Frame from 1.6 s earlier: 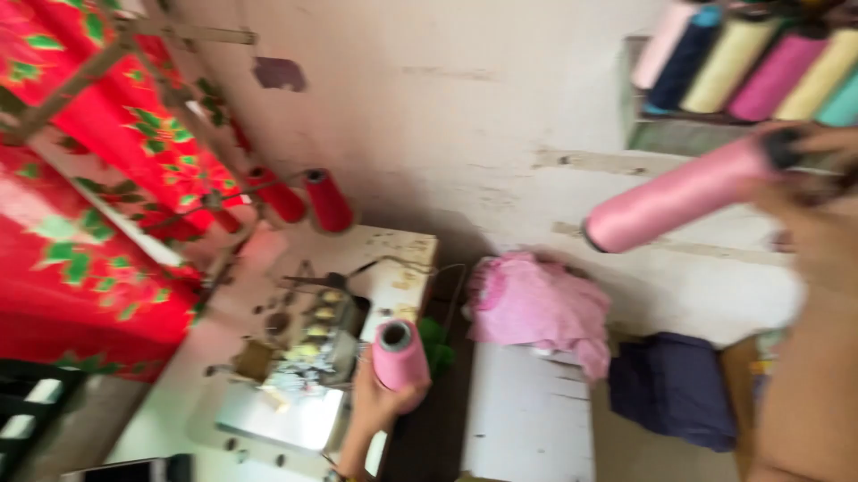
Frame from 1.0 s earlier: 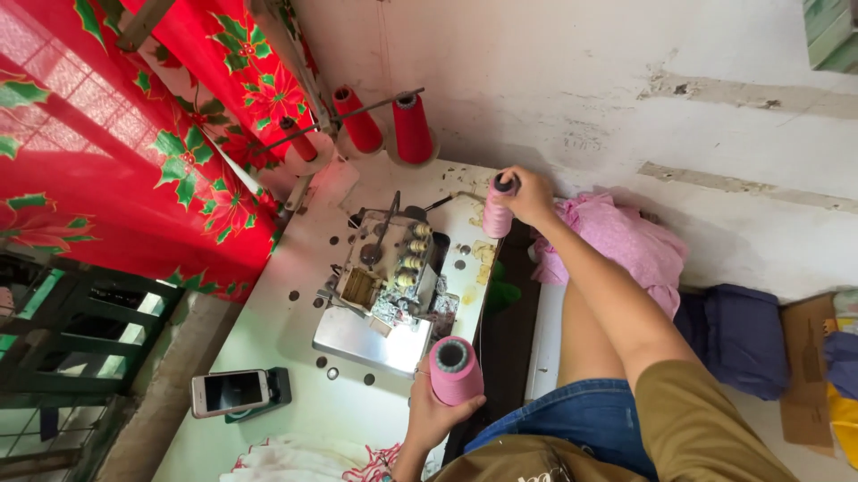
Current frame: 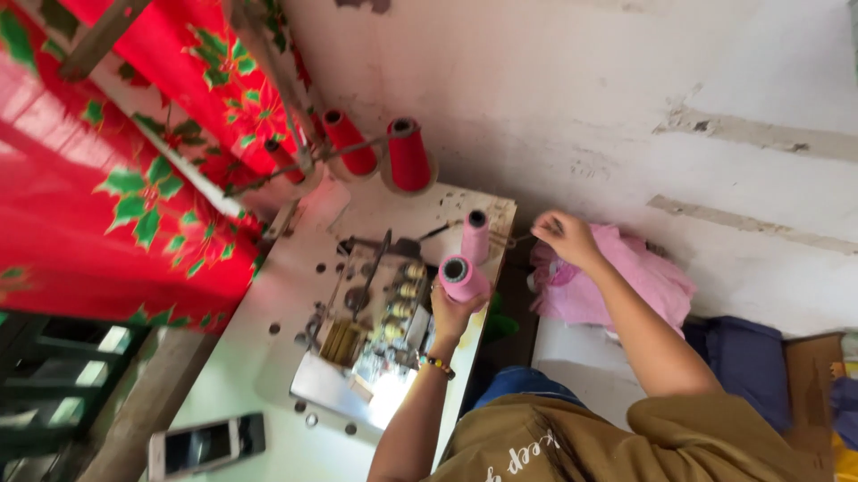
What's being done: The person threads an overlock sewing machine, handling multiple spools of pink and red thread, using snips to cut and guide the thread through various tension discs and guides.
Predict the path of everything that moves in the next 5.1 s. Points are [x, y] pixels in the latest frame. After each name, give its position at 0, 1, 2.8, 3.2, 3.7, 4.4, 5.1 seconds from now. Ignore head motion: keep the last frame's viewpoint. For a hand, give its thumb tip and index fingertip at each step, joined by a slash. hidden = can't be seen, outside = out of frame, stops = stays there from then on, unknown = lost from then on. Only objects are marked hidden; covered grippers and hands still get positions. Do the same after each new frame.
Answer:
wide pink thread cone: [463, 280] [462, 258] stops
thin pink thread spool with green core: hidden outside [582, 234] [471, 281] [451, 324] [458, 301] [458, 301]
black thread snips: hidden hidden [668, 219] [497, 233] [498, 185] [403, 123] [405, 123]
right hand: [531, 229]/[536, 224] outside [642, 211]/[636, 194] [469, 241]/[466, 241] [494, 192]/[483, 186] [401, 125]/[411, 122] [401, 128]/[411, 122]

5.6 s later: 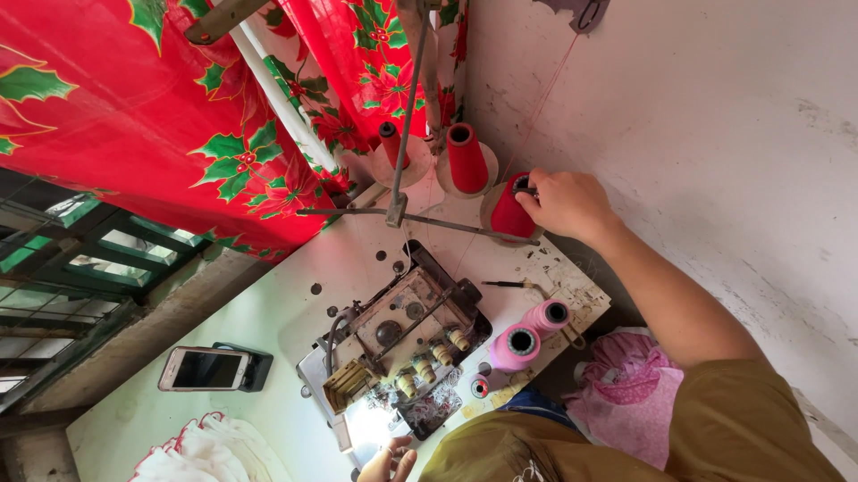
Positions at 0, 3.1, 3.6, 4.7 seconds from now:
thin red thread spool: [393, 146] [393, 146] [393, 146] [425, 390]
black thread snips: [530, 191] hidden [605, 172] outside
left hand: [415, 451]/[411, 441] [301, 462]/[300, 473] [395, 182]/[372, 153] [455, 441]/[433, 377]
right hand: [521, 194]/[536, 189] [407, 98]/[424, 101] [592, 173]/[606, 177] [468, 440]/[481, 420]

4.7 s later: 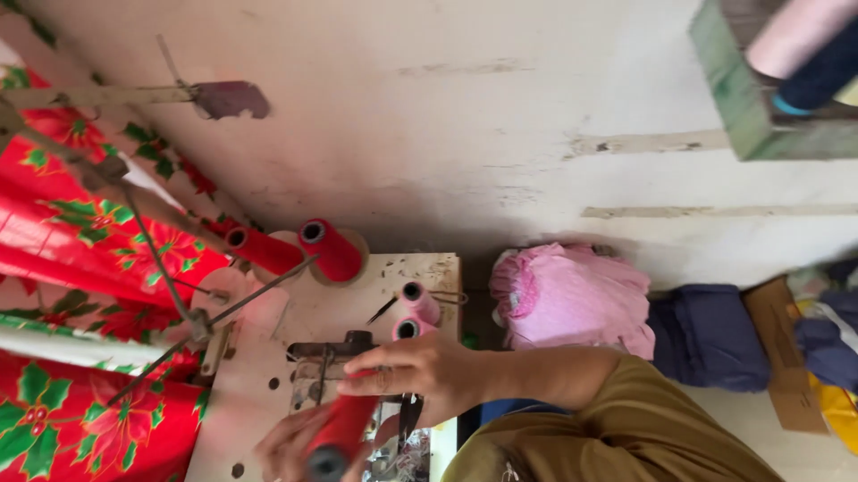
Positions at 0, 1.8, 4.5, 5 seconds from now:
thin red thread spool: [343, 426] hidden outside outside
large dark red thread cone: [331, 250] [331, 250] outside outside
black thread snips: [409, 418] hidden outside outside
left hand: [379, 432]/[322, 405] outside unknown

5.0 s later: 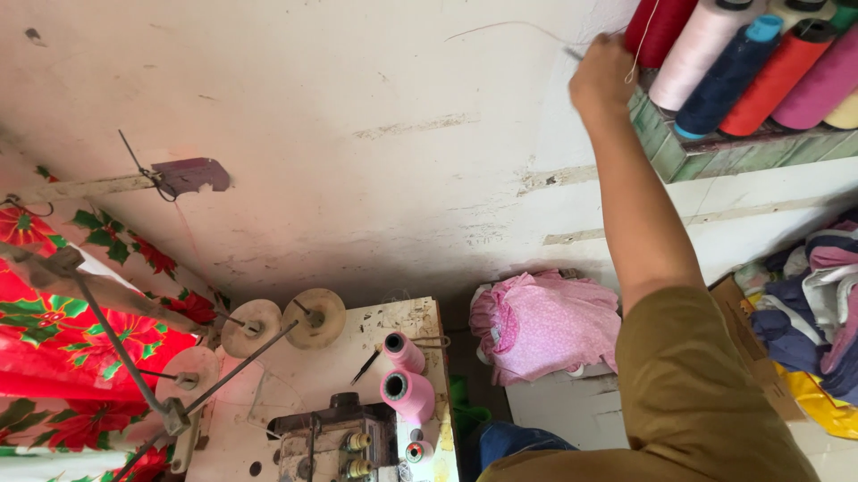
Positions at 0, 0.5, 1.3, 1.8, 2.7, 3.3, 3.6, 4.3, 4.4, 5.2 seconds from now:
bright red thread cone: hidden [460, 400] [782, 191] outside [850, 43] [787, 79] [782, 83] hidden hidden hidden
black thread snips: [575, 55] [508, 391] [774, 243] outside hidden hidden hidden hidden hidden hidden
right hand: [588, 63]/[597, 54] [487, 427]/[448, 347] unknown

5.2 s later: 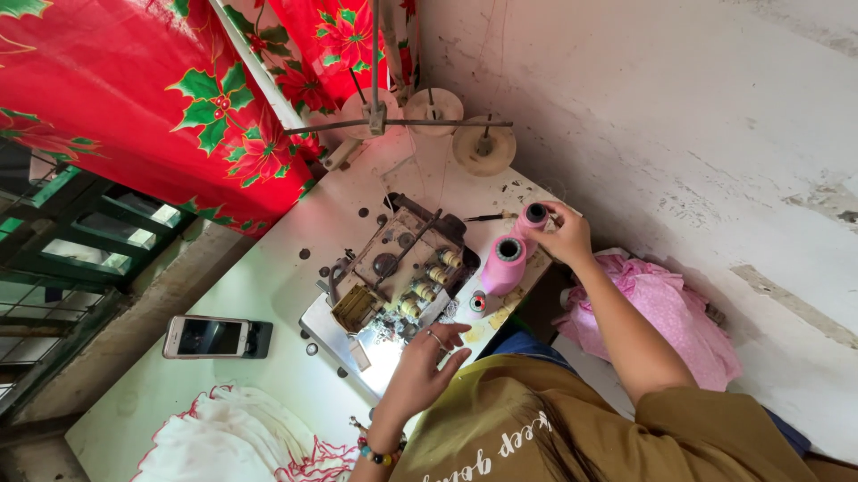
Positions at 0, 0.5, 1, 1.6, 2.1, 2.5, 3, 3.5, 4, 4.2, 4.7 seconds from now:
light pink thread spool with black core: [528, 226] [582, 140] [576, 144] [542, 145] [546, 167] [482, 11] [424, 78] [431, 54] stops
black thread snips: hidden [654, 108] [647, 169] [637, 164] [604, 125] [531, 8] [450, 66] [455, 6] outside outside outside
left hand: [469, 350]/[472, 332] [585, 207]/[552, 138] [569, 195]/[580, 154] [528, 156]/[552, 164] [527, 194]/[540, 169] [496, 282]/[519, 250] [371, 253]/[370, 226] [380, 4]/outside outside outside outside
right hand: [525, 229]/[537, 202] [580, 120]/[606, 91] [616, 179]/[616, 191] [612, 158]/[608, 179] [574, 137]/[567, 132] [488, 14]/[504, 5] [429, 81]/[436, 70] [422, 19]/[411, 7] outside outside outside

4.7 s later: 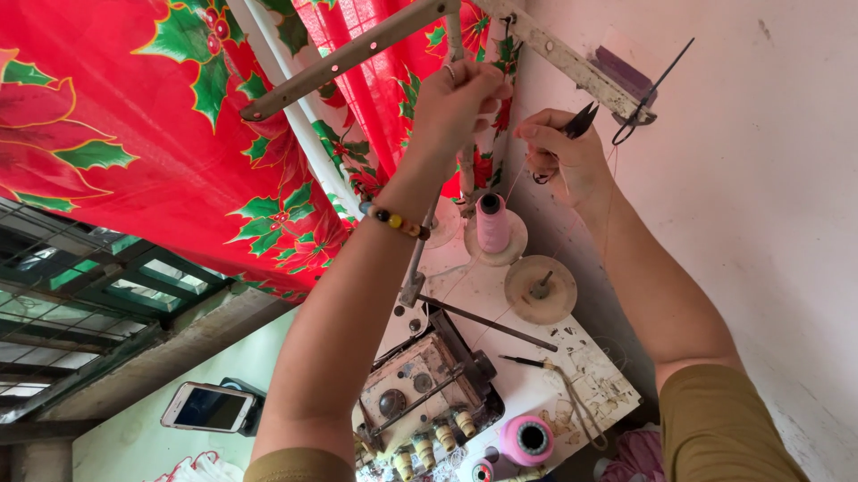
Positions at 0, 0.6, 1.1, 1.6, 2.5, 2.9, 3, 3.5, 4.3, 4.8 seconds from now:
black thread snips: [578, 125] [541, 129] [555, 138] [594, 125] [573, 145] [547, 115] [541, 114] [534, 123] [530, 163] [538, 142]
left hand: [496, 74]/[497, 85] [505, 120]/[505, 122] [510, 117]/[500, 114] [517, 163]/[539, 133] [506, 134]/[471, 163] [514, 151]/[503, 120] [510, 149]/[510, 123] [478, 145]/[475, 153] [482, 158]/[472, 159] [488, 156]/[489, 144]
right hand: [522, 131]/[523, 137] [502, 136]/[493, 136] [511, 146]/[504, 154] [536, 137]/[535, 142] [526, 141]/[529, 133] [498, 112]/[502, 111] [496, 111]/[496, 109] [487, 125]/[489, 125] [486, 171]/[491, 170] [499, 137]/[502, 124]

